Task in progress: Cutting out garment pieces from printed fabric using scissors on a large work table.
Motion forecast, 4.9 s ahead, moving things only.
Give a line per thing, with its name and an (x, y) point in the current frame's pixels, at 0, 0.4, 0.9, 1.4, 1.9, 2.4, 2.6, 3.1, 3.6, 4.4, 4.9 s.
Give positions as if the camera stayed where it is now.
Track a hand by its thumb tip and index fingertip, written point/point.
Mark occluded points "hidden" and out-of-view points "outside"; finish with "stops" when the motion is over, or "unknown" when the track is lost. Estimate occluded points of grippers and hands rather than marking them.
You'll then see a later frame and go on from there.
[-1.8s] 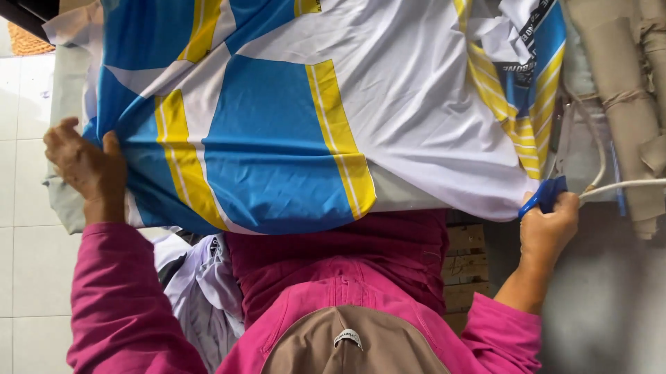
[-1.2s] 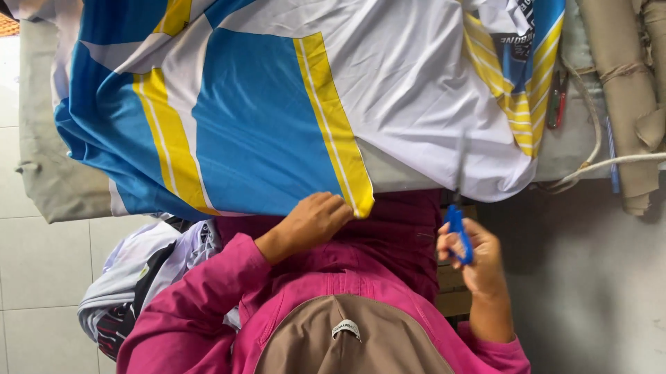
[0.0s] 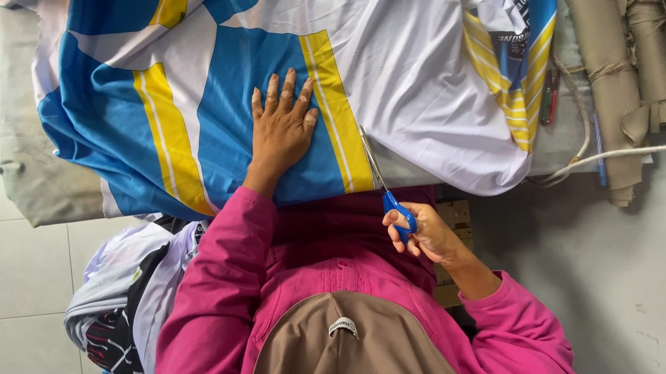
blue-handled scissors: (385, 189) (382, 187) (380, 186) (380, 186) (377, 182) (377, 179) (377, 179) (372, 167) (373, 167) (369, 156) (363, 143)
left hand: (315, 111)/(310, 79) (314, 111)/(309, 79) (339, 94)/(333, 65) (297, 68)/(291, 39) stops
right hand: (391, 214)/(386, 224) (386, 210)/(385, 220) (382, 211)/(382, 220) (383, 210)/(382, 221) (383, 204)/(380, 217) (381, 202)/(381, 213) (380, 203)/(381, 213) (375, 184)/(375, 201) (375, 187)/(376, 200) (371, 173)/(372, 188) (366, 155)/(365, 175)

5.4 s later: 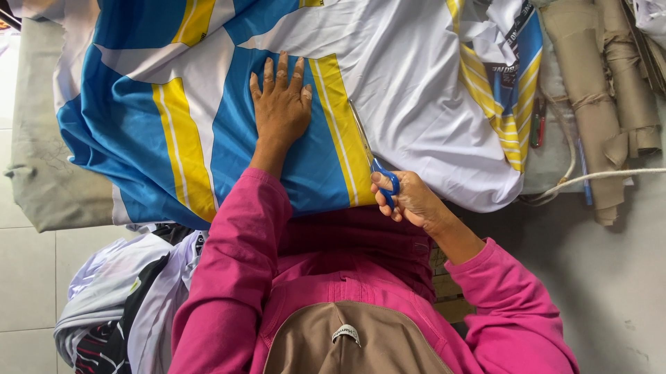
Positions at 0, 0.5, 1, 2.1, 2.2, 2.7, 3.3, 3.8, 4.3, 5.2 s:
blue-handled scissors: (371, 159) (371, 151) (370, 152) (365, 137) (366, 137) (362, 123) (359, 113) (358, 111) (353, 100) (397, 118)
blue, white and yellow printed fabric: (311, 114) (311, 113) (308, 111) (305, 108) (306, 108) (306, 107) (306, 107) (306, 106) (305, 106) (301, 98)
left hand: (308, 86)/(300, 58) (301, 73)/(289, 49) (296, 44)/(290, 45) (296, 42)/(291, 43) (297, 41)/(291, 43) (296, 42)/(291, 43) (296, 41)/(290, 43) (295, 41)/(291, 43) (296, 41)/(290, 43) (329, 94)/(320, 82)
right hand: (374, 172)/(375, 189) (372, 165)/(371, 184) (372, 167)/(372, 185) (366, 151)/(367, 170) (366, 152)/(367, 170) (363, 136)/(362, 158) (360, 125)/(359, 147) (357, 125)/(359, 143) (351, 112)/(354, 133) (389, 125)/(391, 134)

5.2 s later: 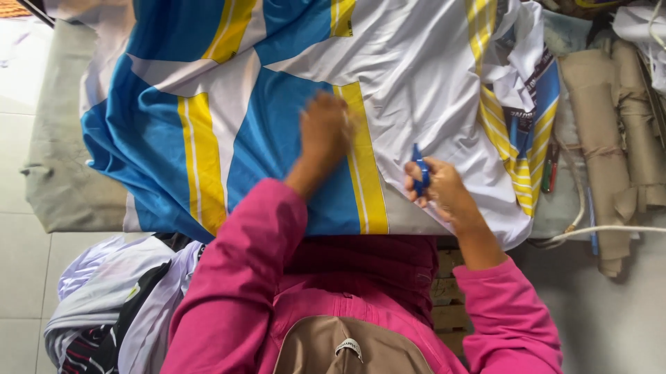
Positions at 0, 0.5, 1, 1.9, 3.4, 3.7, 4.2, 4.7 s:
blue-handled scissors: (416, 156) (522, 87) (570, 71) outside (564, 142) (616, 228) (505, 48) (555, 94)
blue, white and yellow printed fabric: (323, 125) (342, 126) (328, 135) (275, 88) (399, 126) (401, 106) (380, 96) (395, 63)
left hand: (351, 124)/(343, 112) (364, 179)/(361, 178) (290, 305)/(293, 303) (152, 175)/(141, 172) (264, 53)/(261, 37) (156, 6)/outside outside (308, 63)/(301, 31)
right hand: (407, 162)/(408, 170) (524, 111)/(532, 107) (504, 99)/(519, 91) (299, 16)/outside (526, 153)/(544, 151) (633, 221)/(658, 215) (519, 69)/(529, 57) (531, 126)/(545, 125)

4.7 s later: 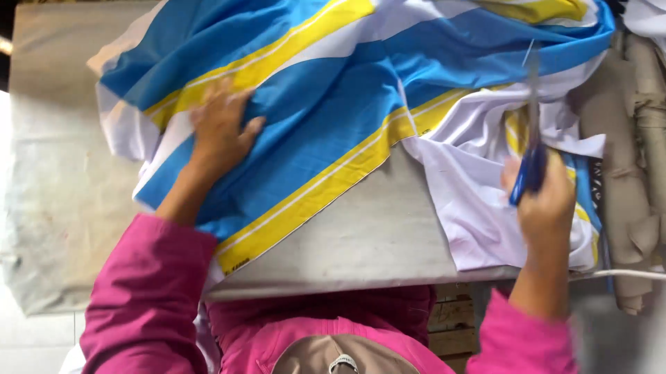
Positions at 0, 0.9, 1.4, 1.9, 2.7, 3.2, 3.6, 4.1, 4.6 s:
blue-handled scissors: (535, 135) (482, 222) (497, 242) (512, 262) (526, 336) (537, 316) (532, 296) (560, 360) outside
blue, white and yellow printed fabric: (349, 114) (279, 154) (269, 146) (331, 165) (342, 179) (317, 185) (313, 195) (316, 208) (316, 192)
left hand: (259, 121)/(246, 89) (217, 253)/(189, 230) (207, 248)/(196, 250) (164, 266)/(160, 264) (96, 163)/(81, 170) unknown
right hand: (510, 172)/(526, 171) (479, 237)/(488, 244) unknown

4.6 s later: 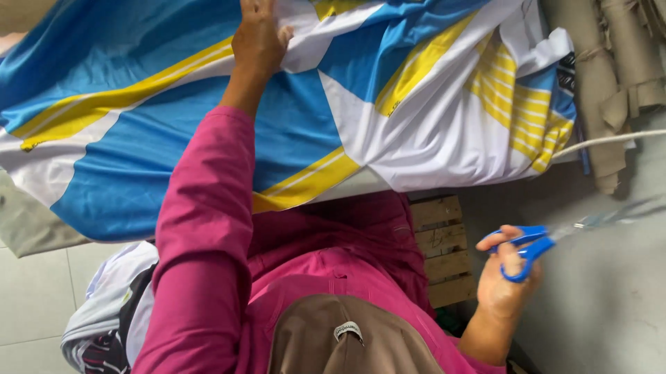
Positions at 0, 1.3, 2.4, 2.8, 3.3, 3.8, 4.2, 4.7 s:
blue-handled scissors: (562, 233) (431, 192) (519, 232) (384, 233) (377, 200) stops
blue, white and yellow printed fabric: (302, 114) (294, 109) (276, 130) (277, 128) (273, 129) (274, 127) (275, 126) (279, 120)
left hand: (287, 24)/outside (121, 181)/(116, 197) (71, 193)/(54, 191) (258, 112)/(248, 82) (226, 105)/(212, 77) (226, 105)/(212, 78) (230, 104)/(212, 78) (273, 107)/(263, 79)
right hand: (503, 246)/(506, 230) (406, 215)/(411, 213) (461, 228)/(470, 230) (396, 263)/(393, 263) (392, 225)/(396, 234) (390, 218)/(403, 224) stops

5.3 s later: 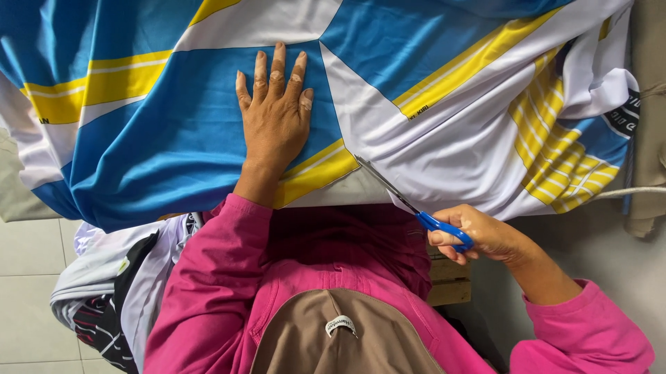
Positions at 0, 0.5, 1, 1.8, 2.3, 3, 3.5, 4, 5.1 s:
blue-handled scissors: (412, 209) (400, 204) (393, 203) (378, 203) (366, 201) (355, 188) (355, 186) (350, 174) (345, 166)
blue, white and yellow printed fabric: (314, 107) (312, 109) (311, 110) (307, 111) (307, 111) (306, 109) (306, 108) (307, 106) (300, 107)
left hand: (309, 91)/(303, 55) (307, 91)/(302, 55) (307, 92)/(301, 56) (305, 92)/(299, 55) (304, 92)/(298, 55) (304, 91)/(298, 55) (304, 91)/(298, 55) (304, 91)/(298, 55) (331, 173)/(326, 172)
right hand: (430, 239)/(441, 243) (409, 234)/(422, 239) (400, 233)/(414, 239) (381, 232)/(387, 241) (367, 230)/(370, 241) (354, 212)/(355, 225) (351, 213)/(354, 226) (354, 200)/(351, 218) (342, 188)/(345, 207)

